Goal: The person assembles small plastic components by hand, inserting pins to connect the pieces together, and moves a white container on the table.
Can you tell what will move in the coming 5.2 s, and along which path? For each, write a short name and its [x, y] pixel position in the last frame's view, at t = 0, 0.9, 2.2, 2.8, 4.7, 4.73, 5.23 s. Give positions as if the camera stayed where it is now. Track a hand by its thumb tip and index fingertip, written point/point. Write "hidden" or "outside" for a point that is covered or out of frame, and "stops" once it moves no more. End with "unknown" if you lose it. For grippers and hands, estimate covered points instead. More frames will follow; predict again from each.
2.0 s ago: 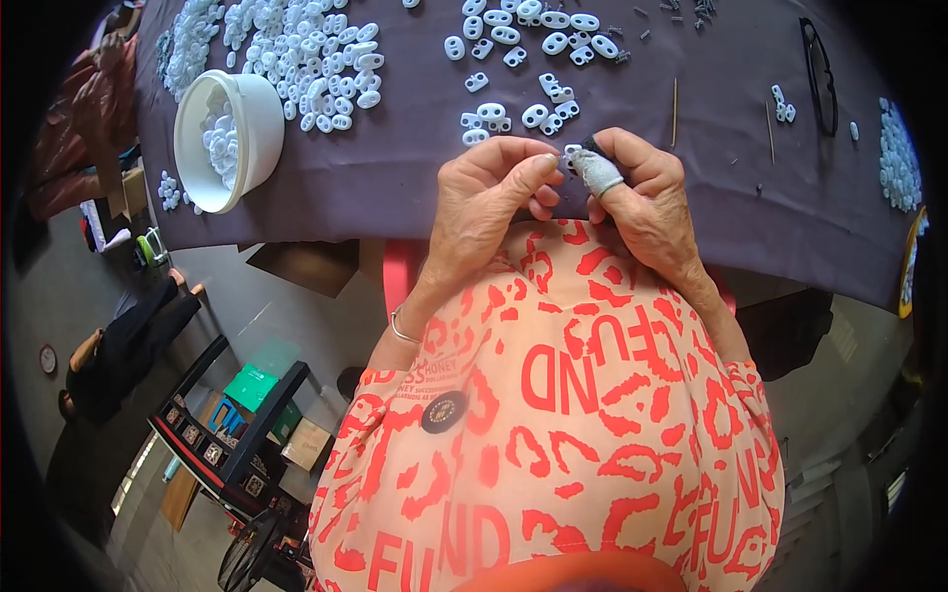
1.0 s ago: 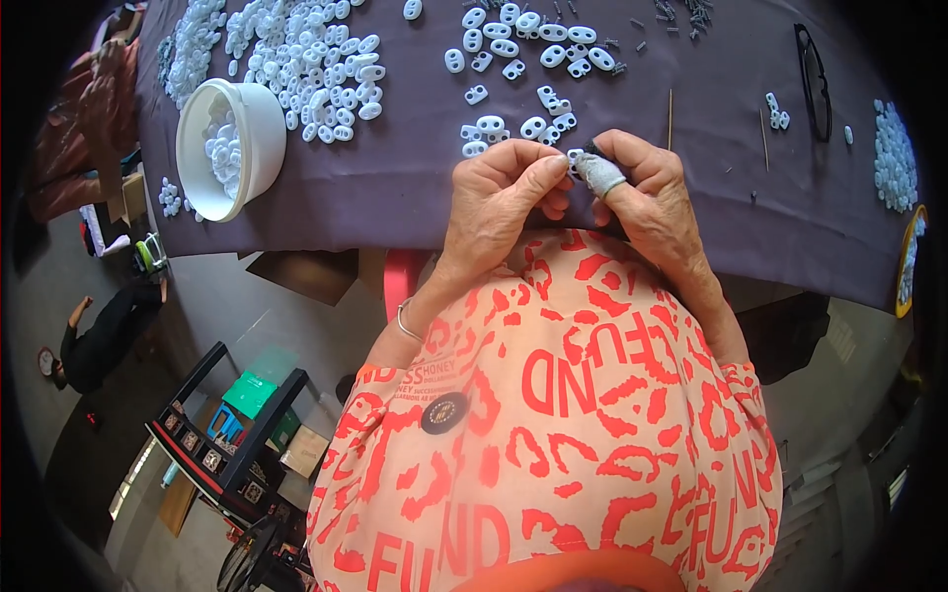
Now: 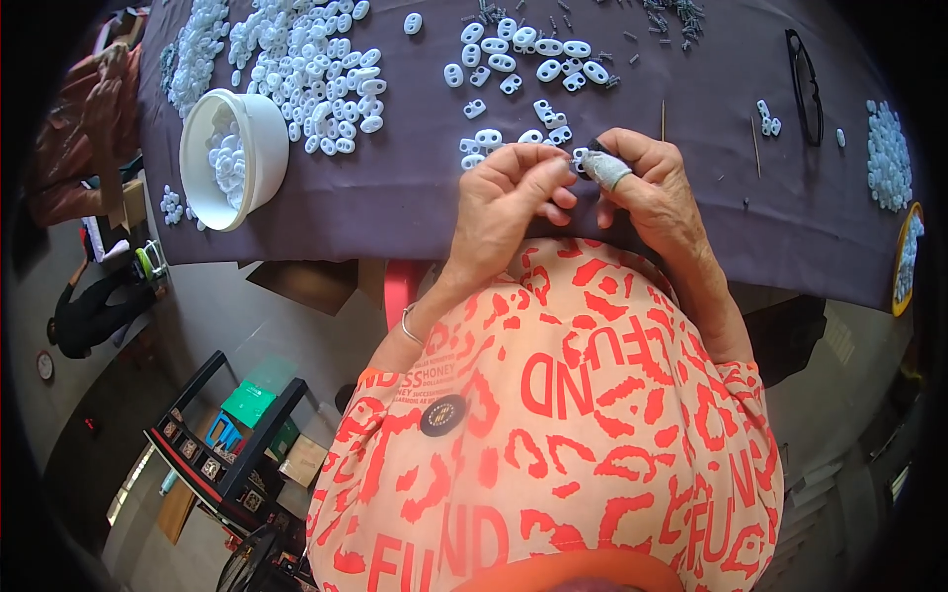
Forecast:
left hand: [552, 162]/[561, 160] [557, 156]/[562, 148] [566, 159]/[571, 159] [571, 174]/[562, 144] [562, 156]/[567, 150] stops

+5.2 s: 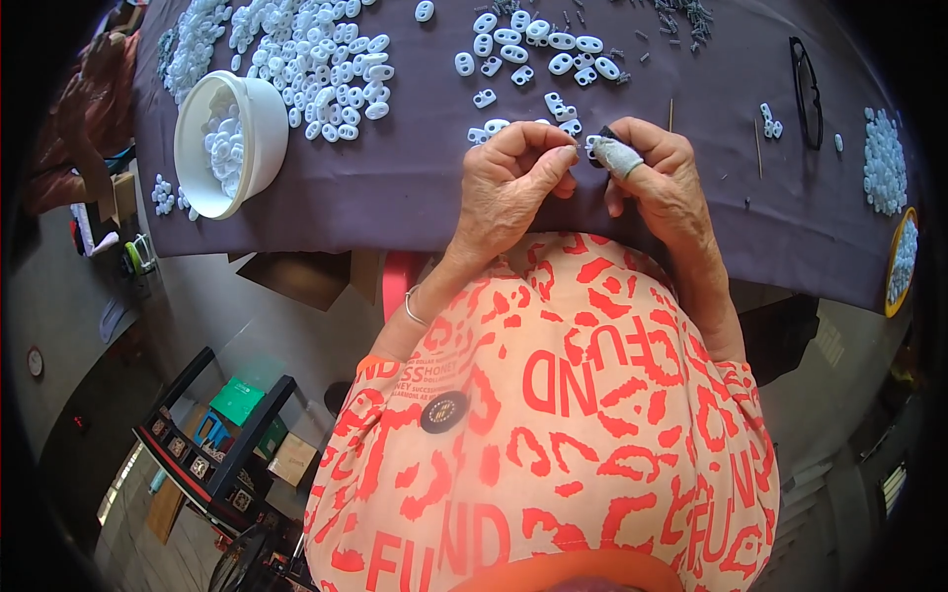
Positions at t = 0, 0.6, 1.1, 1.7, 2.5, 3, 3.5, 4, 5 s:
left hand: [567, 151]/[569, 144] [568, 155]/[570, 145] [569, 157]/[570, 147] [570, 151]/[565, 132] [574, 154]/[577, 151] [574, 150]/[579, 153] [567, 150]/[576, 149] [580, 157]/[579, 144] [574, 169]/[574, 158]

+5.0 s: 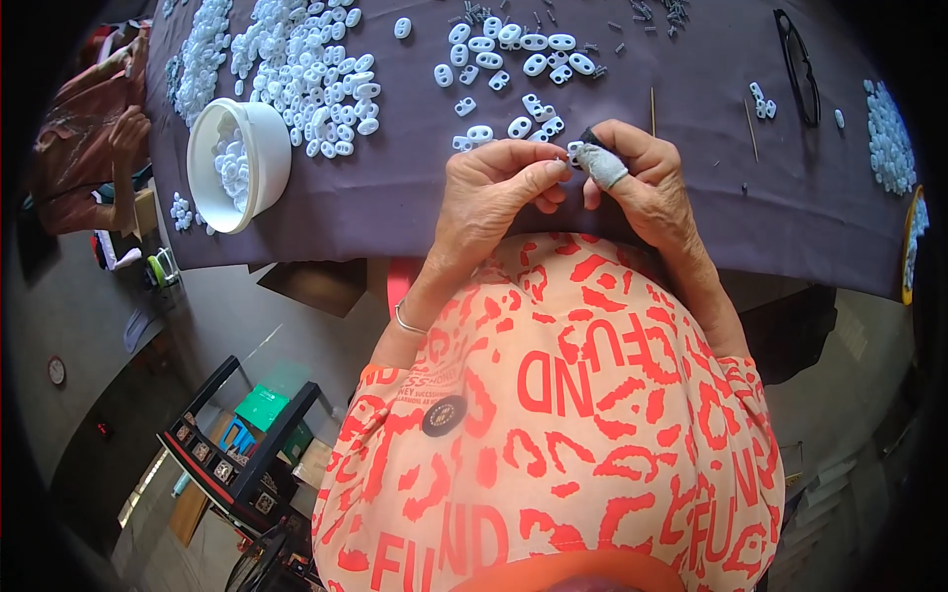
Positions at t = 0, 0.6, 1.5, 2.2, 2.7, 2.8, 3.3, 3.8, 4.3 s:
small white plastic two-hole piece: [575, 154] [560, 171] [553, 178] [548, 179] [556, 172] [559, 169] [565, 156] stops
left hand: [556, 168]/[558, 157] [551, 183]/[546, 174] [538, 189]/[535, 177] [534, 192]/[531, 180] [543, 176]/[544, 174] [546, 174]/[546, 172] [537, 160]/[546, 155] [541, 152]/[545, 153] [543, 154]/[548, 157]
right hand: [586, 156]/[577, 157] [573, 173]/[573, 174] [567, 177]/[569, 175] [565, 183]/[568, 176] [571, 172]/[572, 173] [572, 171]/[572, 172] [576, 160]/[570, 163] [568, 168]/[564, 164] [575, 166]/[568, 158]

